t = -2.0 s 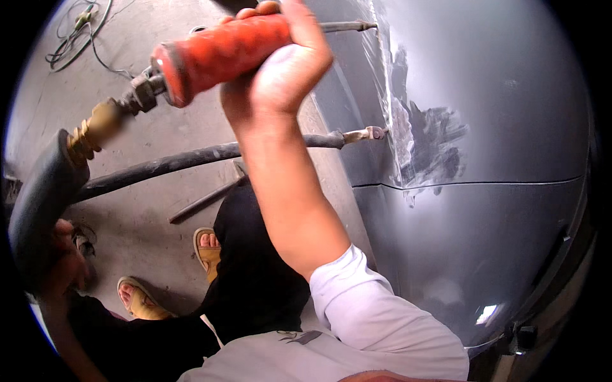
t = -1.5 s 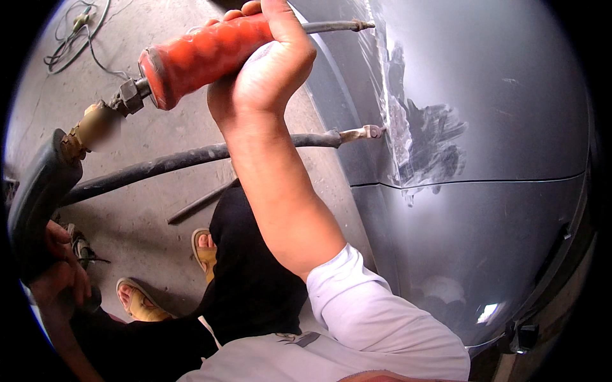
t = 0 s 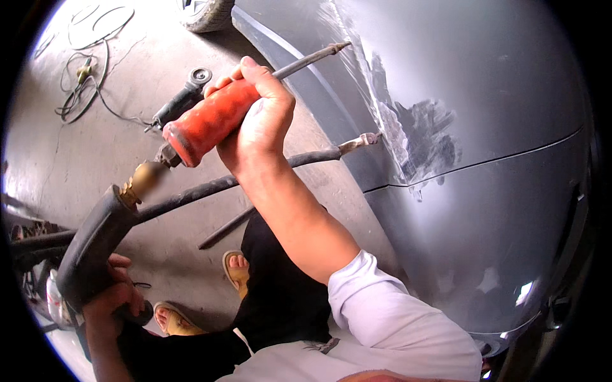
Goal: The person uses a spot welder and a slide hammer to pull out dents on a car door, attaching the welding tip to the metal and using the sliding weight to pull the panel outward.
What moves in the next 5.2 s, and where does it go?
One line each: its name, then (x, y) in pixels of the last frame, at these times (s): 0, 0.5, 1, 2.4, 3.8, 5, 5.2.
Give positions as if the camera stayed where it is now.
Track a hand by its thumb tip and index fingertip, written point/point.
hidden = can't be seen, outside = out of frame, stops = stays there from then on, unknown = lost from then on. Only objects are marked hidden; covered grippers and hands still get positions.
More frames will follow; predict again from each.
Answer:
slide hammer welding gun with red weight: (206, 124) (210, 119) (214, 115) (219, 114) (197, 126) (203, 133) (203, 132)
left hand: (126, 290)/(119, 258) (118, 293)/(112, 264) (120, 288)/(117, 259) (124, 291)/(117, 266) (114, 286)/(114, 263) (127, 295)/(122, 268) (123, 287)/(115, 265)
right hand: (254, 61)/(242, 78) (250, 57)/(265, 71) (259, 55)/(266, 74) (260, 56)/(275, 73) (239, 63)/(255, 78) (270, 53)/(262, 71) (254, 71)/(247, 88)

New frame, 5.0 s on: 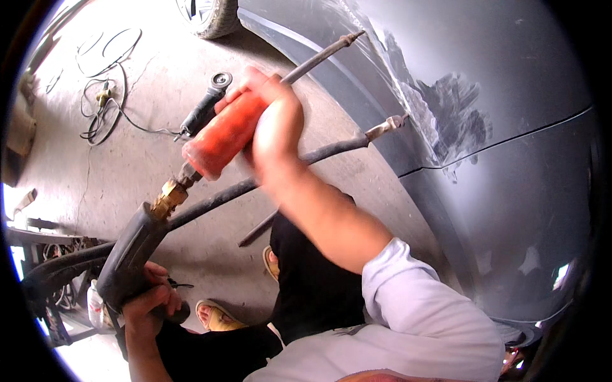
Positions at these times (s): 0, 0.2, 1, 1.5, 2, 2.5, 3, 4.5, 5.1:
slide hammer welding gun with red weight: (222, 139) (222, 139) (232, 130) (231, 129) (231, 130) (236, 126) (230, 138) (239, 134) (232, 130)
left hand: (164, 296)/(160, 272) (161, 290)/(153, 269) (159, 298)/(148, 276) (158, 296)/(148, 274) (158, 296)/(147, 280) (161, 289)/(149, 274) (160, 291)/(144, 273) (167, 302)/(160, 280) (149, 295)/(147, 274)
right hand: (274, 52)/(270, 70) (260, 72)/(258, 90) (270, 56)/(271, 80) (269, 56)/(276, 78) (270, 57)/(272, 80) (279, 45)/(269, 71) (273, 64)/(261, 85) (293, 47)/(279, 65) (263, 62)/(281, 74)

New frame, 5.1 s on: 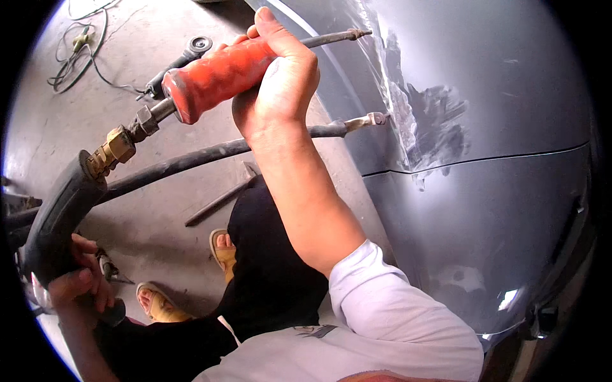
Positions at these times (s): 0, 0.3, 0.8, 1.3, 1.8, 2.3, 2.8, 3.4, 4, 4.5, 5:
slide hammer welding gun with red weight: (212, 81) (220, 82) (220, 82) (246, 77) (223, 93) (216, 88) (218, 91) (214, 97) (211, 90) stops
left hand: (87, 276)/(87, 248) (90, 274)/(90, 245) (91, 276)/(87, 251) (103, 285)/(101, 252) (100, 275)/(82, 249) (91, 284)/(87, 249) (100, 279)/(87, 256) (102, 278)/(86, 249) (85, 277)/(83, 244) (87, 270)/(84, 242) (87, 275)/(84, 248)
right hand: (272, 14)/(282, 36) (276, 14)/(286, 36) (278, 16)/(286, 36) (305, 12)/(294, 24) (308, 20)/(281, 41) (280, 20)/(277, 42) (287, 22)/(276, 39) (291, 27)/(269, 46) (280, 21)/(266, 44) (284, 20)/(272, 42) (286, 21)/(270, 42)

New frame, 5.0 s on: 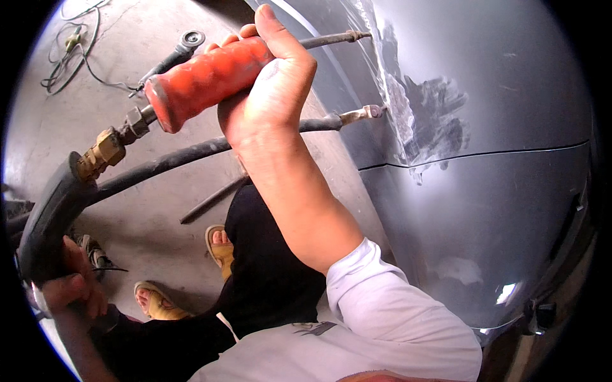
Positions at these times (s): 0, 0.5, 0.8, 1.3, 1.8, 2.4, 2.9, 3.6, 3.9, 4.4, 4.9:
slide hammer welding gun with red weight: (203, 84) (232, 72) (190, 96) (214, 75) (221, 74) (222, 72) (222, 73) (222, 73) (245, 66) (211, 116) (193, 103)
left hand: (82, 278)/(79, 251) (84, 284)/(88, 255) (86, 270)/(79, 247) (68, 263)/(79, 247) (69, 264)/(80, 245) (71, 266)/(75, 252) (69, 265)/(73, 254) (73, 268)/(74, 251) (73, 273)/(79, 253) (91, 265)/(70, 237) (80, 281)/(84, 253)
right hand: (276, 11)/(259, 33) (310, 12)/(289, 30) (268, 23)/(254, 43) (280, 14)/(283, 46) (289, 15)/(281, 44) (285, 14)/(290, 47) (284, 14)/(289, 48) (290, 17)/(280, 44) (312, 8)/(293, 28) (288, 30)/(271, 52) (260, 30)/(260, 63)

